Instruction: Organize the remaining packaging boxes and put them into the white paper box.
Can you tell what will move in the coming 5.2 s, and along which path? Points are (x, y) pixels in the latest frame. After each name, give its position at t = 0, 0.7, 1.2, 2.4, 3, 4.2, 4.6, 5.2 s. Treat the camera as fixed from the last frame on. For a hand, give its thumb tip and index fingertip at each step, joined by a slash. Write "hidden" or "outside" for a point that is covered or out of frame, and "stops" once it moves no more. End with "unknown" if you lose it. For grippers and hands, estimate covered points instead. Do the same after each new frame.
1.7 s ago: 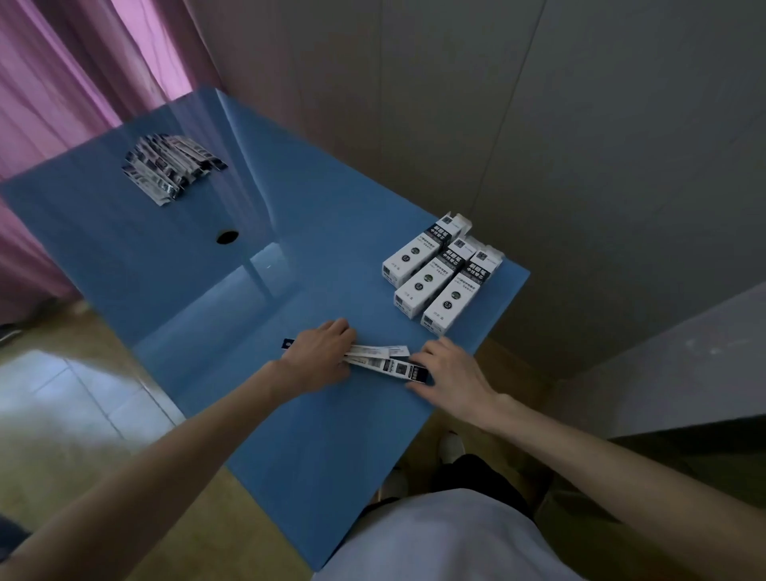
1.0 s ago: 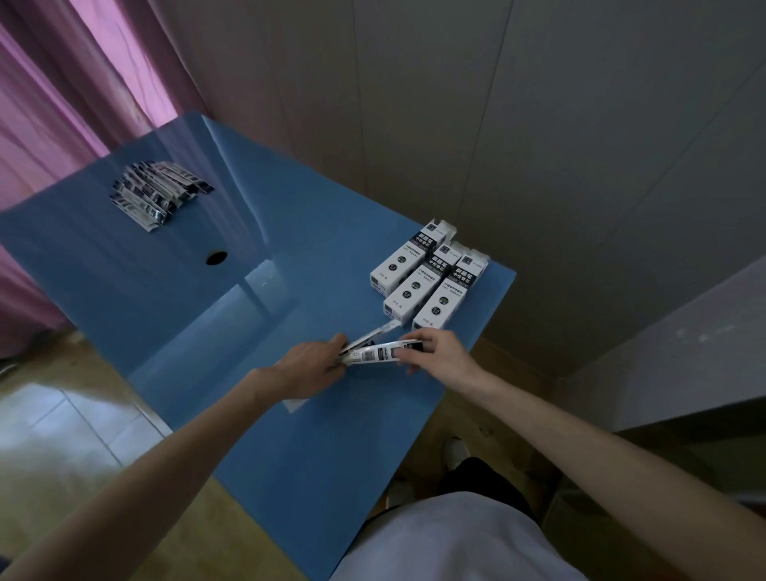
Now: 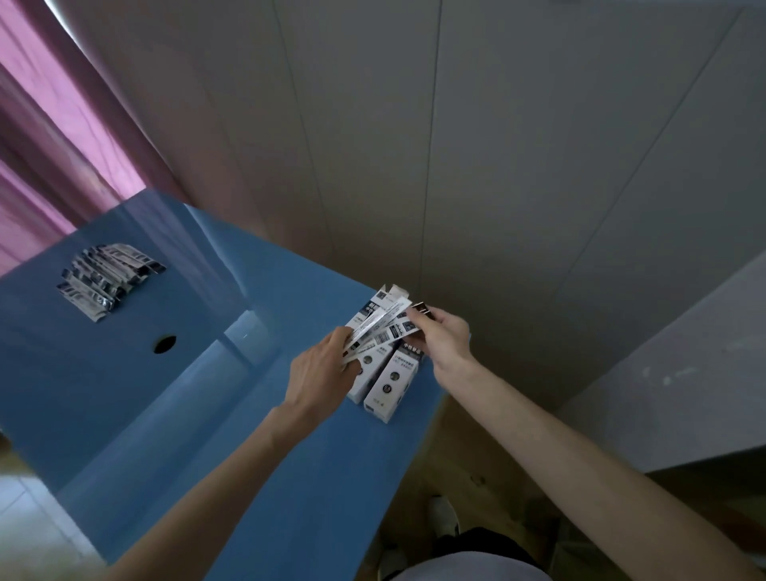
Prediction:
white paper box: (369, 369) (369, 369) (384, 345) (375, 323) (375, 324) (373, 306) (377, 336) (368, 361)
bunch of pen refill packets: (373, 328) (370, 300) (395, 316) (364, 329) (368, 333) (359, 316) (370, 321) (361, 332)
few pen refill packets: hidden (422, 279) (454, 266) (439, 255) (433, 254) hidden hidden hidden
left hand: (350, 358)/(349, 337) (363, 309)/(353, 329) (391, 345)/(369, 343) (374, 346)/(360, 337) (376, 344)/(367, 327) (367, 334)/(357, 315) (374, 349)/(360, 344) (376, 348)/(363, 354)
right hand: (407, 313)/(406, 311) (451, 255)/(447, 249) (484, 246)/(480, 242) (459, 217)/(453, 217) (447, 221)/(446, 221) (412, 259)/(401, 260) (425, 299)/(417, 302) (413, 315)/(402, 315)

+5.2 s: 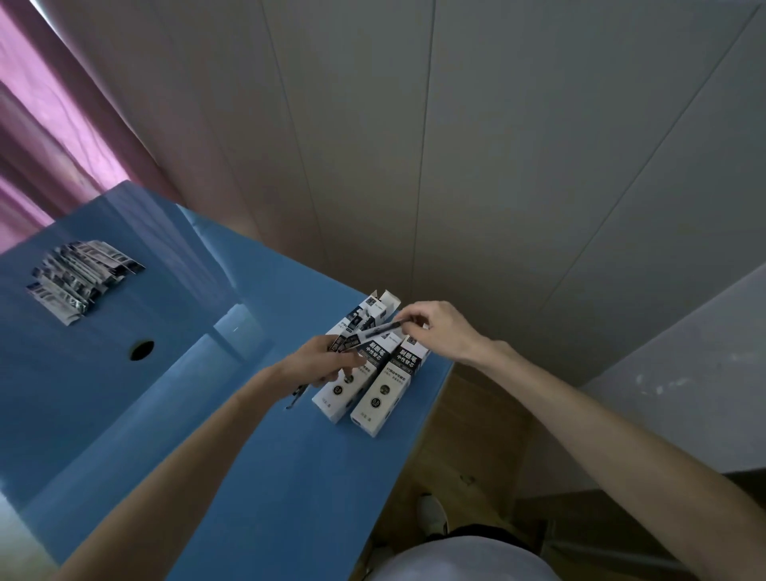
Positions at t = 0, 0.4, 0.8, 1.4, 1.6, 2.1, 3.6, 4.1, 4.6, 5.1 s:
white paper box: (354, 377) (354, 377) (354, 377) (354, 377) (354, 377) (354, 377) (354, 377) (354, 377) (367, 359) (354, 336)
bunch of pen refill packets: (347, 344) (319, 355) (318, 351) (312, 351) (314, 346) (320, 342) (338, 361) (388, 295) (428, 286) (404, 237)
left hand: (362, 361)/(349, 367) (330, 347)/(351, 343) (328, 330)/(345, 343) (312, 342)/(336, 334) (320, 343)/(336, 330) (311, 339)/(334, 327) (354, 342)/(340, 359) (329, 308)/(342, 324) (373, 367)/(363, 338) (355, 365)/(342, 328)
right hand: (402, 326)/(391, 326) (408, 306)/(403, 302) (411, 296)/(406, 300) (402, 306)/(400, 304) (375, 343)/(378, 339) (352, 367)/(357, 359) (369, 357)/(360, 344) (403, 330)/(400, 320) (415, 316)/(416, 312) (382, 273)/(384, 264)

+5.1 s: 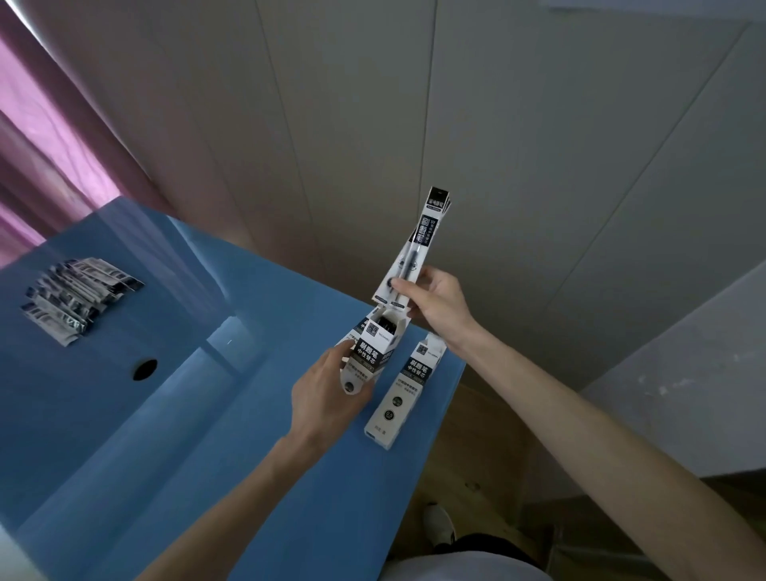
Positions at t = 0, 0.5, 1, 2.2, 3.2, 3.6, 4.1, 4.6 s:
white paper box: (370, 350) (337, 379) (327, 409) (319, 387) (371, 376) stops
white paper box: hidden hidden hidden hidden (356, 339) (354, 347) (348, 358) (348, 358)
bunch of pen refill packets: (414, 249) (384, 258) (362, 276) hidden hidden hidden hidden hidden
left hand: (369, 378)/(354, 341) (354, 393)/(338, 355) (345, 408)/(328, 368) (328, 413)/(312, 373) (354, 391)/(350, 367) (352, 399)/(344, 372) (227, 430)/(203, 390) outside
right hand: (393, 285)/(394, 276) (369, 304)/(369, 292) (349, 330)/(350, 315) (347, 343)/(347, 298) (388, 410)/(402, 377) (387, 401)/(403, 369) (314, 382)/(336, 339) (75, 441)/(99, 374)

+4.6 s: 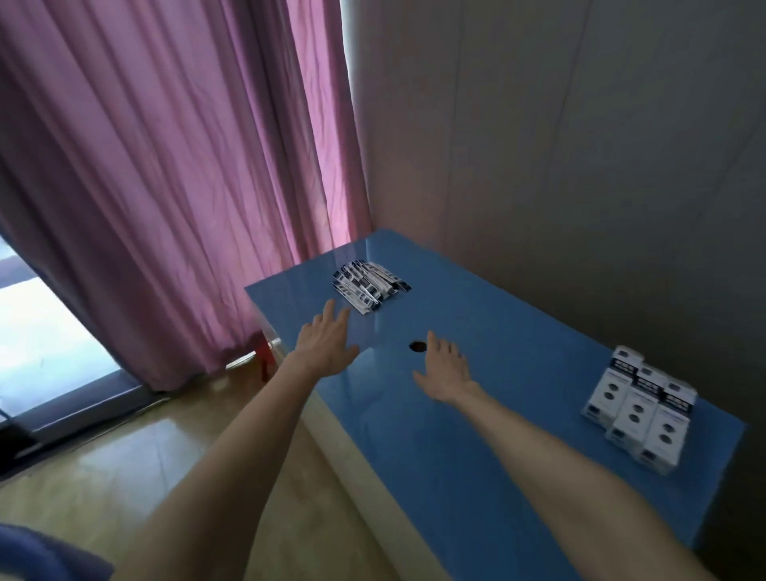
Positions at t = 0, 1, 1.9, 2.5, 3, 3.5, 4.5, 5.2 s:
thick bunch of pen refill packets: hidden (333, 274) (332, 289) (328, 296) (318, 311) (346, 358) (572, 465) outside
left hand: (358, 346)/(343, 306) (314, 282)/(328, 263) (325, 296)/(340, 289) (327, 298)/(329, 299) (324, 329)/(317, 326) (356, 376)/(356, 385) (597, 486)/(590, 497) outside
right hand: (415, 369)/(436, 330) (351, 300)/(366, 285) (339, 313)/(351, 304) (334, 312)/(344, 311) (340, 332)/(346, 334) (388, 396)/(408, 401) (658, 500)/(649, 496) outside

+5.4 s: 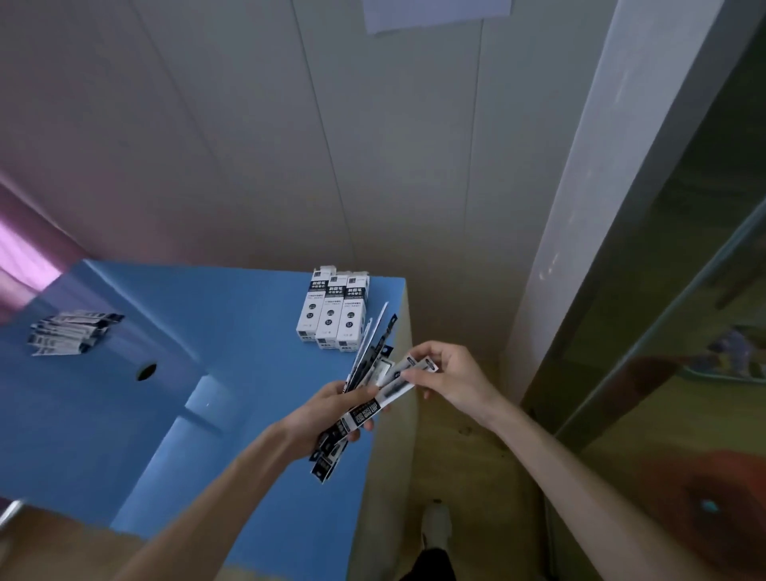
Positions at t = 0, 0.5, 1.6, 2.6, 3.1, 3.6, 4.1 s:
white paper box: (332, 311) (332, 311) (332, 311) (336, 297) (338, 295) (324, 294) (325, 290)
thick bunch of pen refill packets: (359, 397) (346, 329) (322, 273) (340, 283) (314, 288) (290, 301) (291, 299)
few pen refill packets: hidden hidden (349, 240) (372, 233) (368, 201) (334, 206) (340, 199)
left hand: (380, 389)/(382, 406) (363, 317)/(368, 325) (337, 293)/(324, 291) (343, 306)/(328, 303) (331, 312)/(324, 304) (324, 312)/(312, 297) (325, 312)/(315, 305)
right hand: (404, 376)/(406, 363) (378, 304)/(378, 299) (359, 253)/(357, 257) (360, 252)/(365, 250) (353, 218)/(354, 216) (324, 227)/(330, 233) (326, 223)/(328, 226)

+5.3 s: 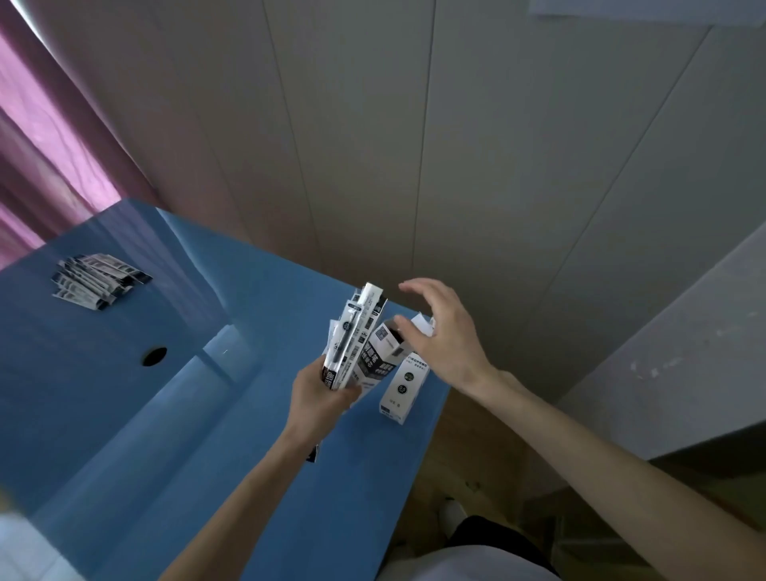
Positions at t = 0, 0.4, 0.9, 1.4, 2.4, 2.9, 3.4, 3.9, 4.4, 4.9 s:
white paper box: (378, 357) (379, 375) (376, 380) (372, 385) (359, 380) (357, 367) (360, 369) (364, 378) (363, 373) (361, 366)
thick bunch of pen refill packets: (345, 353) (348, 369) (343, 374) (336, 379) (319, 384) (312, 378) (315, 378) (319, 383) (319, 379) (317, 374)
few pen refill packets: hidden hidden hidden hidden (411, 294) (412, 284) (412, 281) (406, 293) (409, 291) (393, 312)
left hand: (355, 389)/(354, 375) (356, 404)/(357, 388) (358, 412)/(354, 387) (358, 414)/(349, 398) (349, 406)/(336, 392) (344, 400)/(329, 388) (348, 400)/(334, 388) (350, 408)/(335, 396) (352, 401)/(339, 388) (348, 396)/(335, 384)
right hand: (396, 317)/(399, 289) (383, 332)/(384, 314) (376, 330)/(380, 319) (368, 331)/(366, 327) (448, 267)/(446, 258) (455, 253)/(452, 246) (442, 241)/(436, 231) (425, 252)/(419, 234) (430, 261)/(427, 244) (404, 314)/(403, 278)

